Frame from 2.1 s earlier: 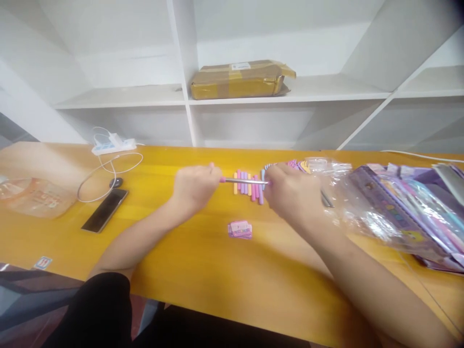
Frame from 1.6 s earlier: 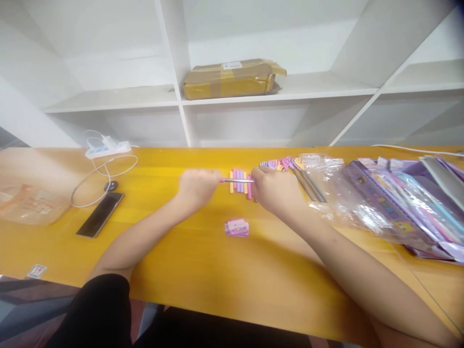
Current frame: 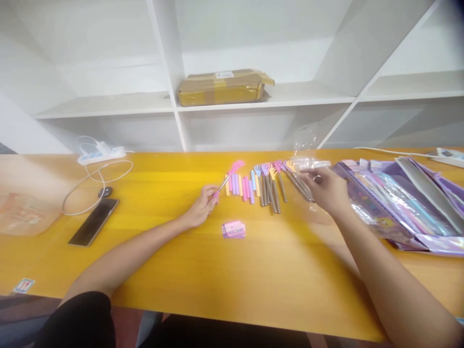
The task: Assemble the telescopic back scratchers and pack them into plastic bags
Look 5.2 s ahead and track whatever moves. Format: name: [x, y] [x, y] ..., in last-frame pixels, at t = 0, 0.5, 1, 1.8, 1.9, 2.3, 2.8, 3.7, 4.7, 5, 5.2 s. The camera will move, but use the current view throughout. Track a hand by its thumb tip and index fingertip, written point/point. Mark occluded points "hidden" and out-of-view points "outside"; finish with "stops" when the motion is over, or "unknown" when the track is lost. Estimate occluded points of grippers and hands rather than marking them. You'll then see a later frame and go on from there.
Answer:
pink telescopic back scratcher: [223, 184] [239, 214] [236, 212] [248, 221] [251, 218] [251, 217] [256, 214] [244, 230] [250, 226] [248, 226] [244, 227]
clear plastic bag: [306, 159] [250, 227] [249, 245] [203, 197] [207, 196] [210, 200] [214, 197] [209, 194] [216, 200] [221, 204] [223, 210]
left hand: [219, 198]/[219, 192] [247, 239]/[249, 227] [249, 244]/[242, 245] [216, 194]/[212, 192] [221, 199]/[214, 191] [226, 208]/[217, 193] [224, 205]/[216, 194] [218, 197]/[214, 198] [223, 203]/[225, 205] [229, 211]/[229, 211] [234, 219]/[235, 218]
right hand: [301, 177]/[300, 175] [245, 219]/[243, 215] [236, 218]/[233, 220] [255, 225]/[259, 236] [256, 222]/[258, 233] [257, 221]/[256, 233] [261, 218]/[259, 231] [248, 232]/[252, 252] [254, 228]/[256, 245] [251, 230]/[245, 235] [249, 232]/[239, 218]

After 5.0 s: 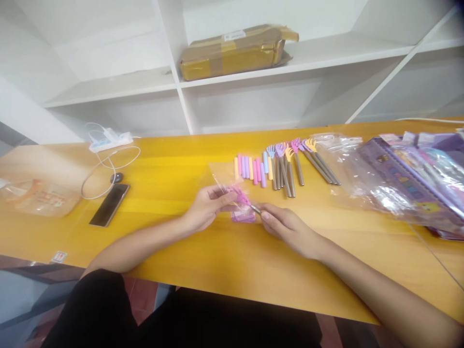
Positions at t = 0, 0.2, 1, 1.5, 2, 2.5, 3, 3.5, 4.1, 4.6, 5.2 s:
pink telescopic back scratcher: [257, 210] [253, 211] [240, 190] [230, 194] [226, 183] [220, 188] [219, 190] [224, 190] [230, 197] stops
clear plastic bag: [228, 188] [230, 193] [208, 168] [197, 171] [195, 164] [216, 185] [215, 186] [222, 186] [230, 197] stops
left hand: [236, 195]/[237, 194] [242, 203]/[243, 201] [215, 171]/[217, 173] [234, 193]/[235, 195] [220, 176]/[222, 180] [237, 201]/[239, 203] [240, 205]/[241, 203] [240, 201]/[238, 198] [245, 212]/[246, 210] [243, 208]/[245, 207] [246, 215]/[246, 211]
right hand: [261, 214]/[254, 219] [258, 216]/[248, 202] [262, 208]/[262, 219] [256, 213]/[256, 223] [264, 206]/[263, 214] [256, 217]/[261, 209] [255, 218]/[253, 206] [259, 227]/[252, 224] [266, 238]/[256, 220] [260, 243]/[257, 235] [265, 234]/[257, 222]

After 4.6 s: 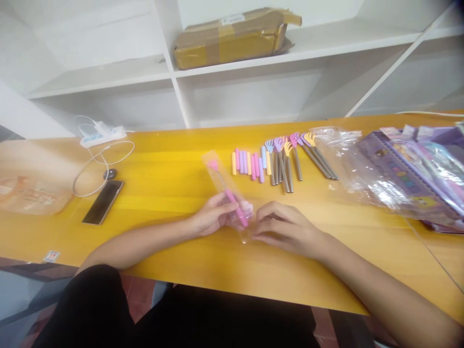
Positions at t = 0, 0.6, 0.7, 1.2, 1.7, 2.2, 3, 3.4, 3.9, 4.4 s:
clear plastic bag: [228, 192] [228, 191] [226, 190] [226, 189] [224, 182] [224, 183] [226, 185] [223, 181] stops
left hand: [240, 205]/[242, 204] [243, 212]/[243, 207] [240, 207]/[243, 204] [244, 212]/[245, 208] [252, 235]/[253, 216] [251, 231]/[250, 219] [252, 234]/[253, 222] [253, 239]/[253, 227] [254, 233]/[250, 228] [251, 234]/[250, 231]
right hand: [257, 240]/[254, 232] [263, 231]/[255, 219] [268, 250]/[254, 220] [253, 231]/[250, 228] [251, 227]/[249, 226] [248, 228]/[259, 224] unknown

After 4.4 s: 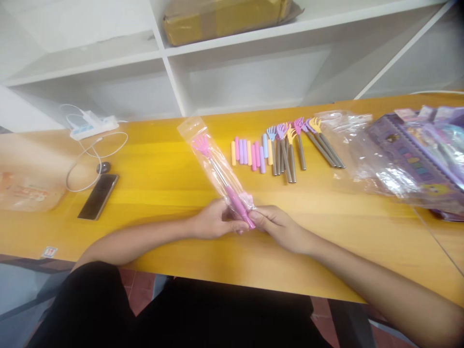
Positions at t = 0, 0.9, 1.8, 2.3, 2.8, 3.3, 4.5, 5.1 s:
pink telescopic back scratcher: [225, 185] [228, 219] [226, 247] [226, 252] [228, 253] [231, 252] stops
clear plastic bag: [220, 175] [227, 213] [225, 240] [226, 244] [228, 244] [232, 246] stops
pink paper label: hidden [242, 201] [247, 197] [252, 197] [252, 188] [243, 183] [242, 185] [239, 191]
left hand: [251, 228]/[250, 223] [216, 167]/[216, 173] [218, 173]/[220, 188] [221, 176]/[224, 193] [223, 177]/[225, 195] [235, 187]/[250, 185] [235, 182]/[248, 190] [234, 183]/[247, 187]
right hand: [249, 214]/[242, 233] [248, 240]/[259, 239] [248, 195]/[253, 196] [253, 189]/[255, 194] [257, 188]/[255, 187] [256, 185]/[257, 187] [257, 189]/[252, 188] [250, 198]/[244, 190]

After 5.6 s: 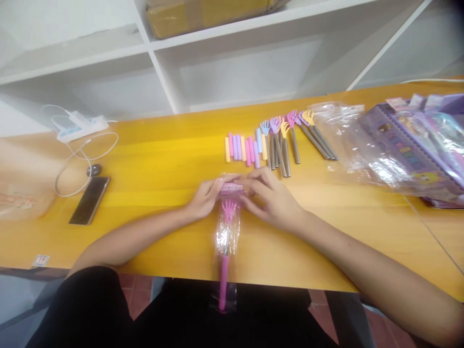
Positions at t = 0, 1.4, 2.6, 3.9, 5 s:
pink telescopic back scratcher: [225, 253] [228, 255] [227, 255] [224, 258] outside
clear plastic bag: [226, 246] [229, 248] [228, 249] [225, 248] outside
pink paper label: [232, 187] [234, 189] [236, 191] [233, 189] outside
left hand: [223, 179]/[239, 176] [233, 188]/[243, 191] [236, 196]/[242, 192] [226, 189]/[236, 186] [216, 177]/[220, 173]
right hand: [243, 197]/[235, 183] [245, 197]/[238, 192] [236, 196]/[238, 192] [244, 191]/[239, 187] outside

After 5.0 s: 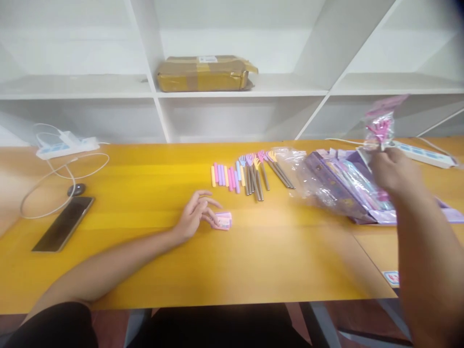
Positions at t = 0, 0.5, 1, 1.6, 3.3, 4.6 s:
pink telescopic back scratcher: [382, 152] hidden hidden [357, 182] stops
clear plastic bag: [381, 143] hidden hidden [355, 180] stops
yellow handle grip: [213, 176] [213, 176] [213, 176] [213, 176] [213, 196] [216, 211]
metal scratcher rod with yellow claw: [281, 171] [281, 171] [281, 171] [284, 173] hidden [268, 198]
left hand: [208, 200]/[210, 196] [212, 203]/[214, 204] [216, 210]/[215, 213] [207, 198]/[208, 200] [196, 199]/[197, 207] [202, 212]/[202, 218]

